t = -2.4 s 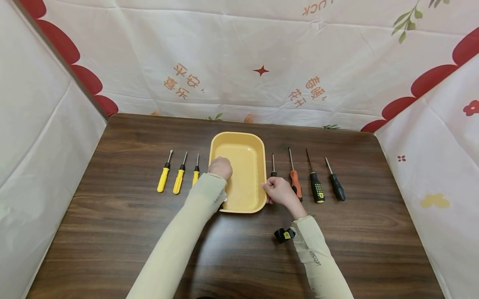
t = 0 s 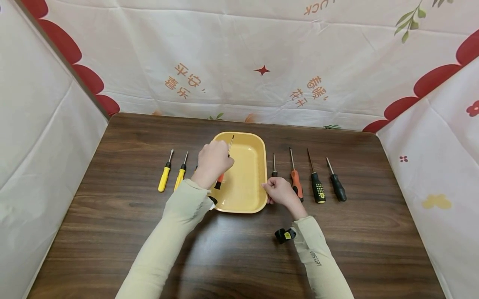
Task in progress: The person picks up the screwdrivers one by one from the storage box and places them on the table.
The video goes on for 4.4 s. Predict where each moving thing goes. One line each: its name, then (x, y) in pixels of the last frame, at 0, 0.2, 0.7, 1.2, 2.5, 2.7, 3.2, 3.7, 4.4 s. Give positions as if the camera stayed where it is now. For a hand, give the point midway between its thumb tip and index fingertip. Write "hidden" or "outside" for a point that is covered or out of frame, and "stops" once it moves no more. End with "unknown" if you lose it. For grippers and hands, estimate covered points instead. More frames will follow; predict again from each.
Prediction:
orange and black screwdriver: (225, 164) (220, 163) (211, 163) (197, 164) (148, 164) (145, 163) (148, 164) (151, 165) hidden
left hand: (232, 159) (227, 158) (218, 161) (205, 163) (157, 157) (155, 157) (157, 160) (159, 161) unknown

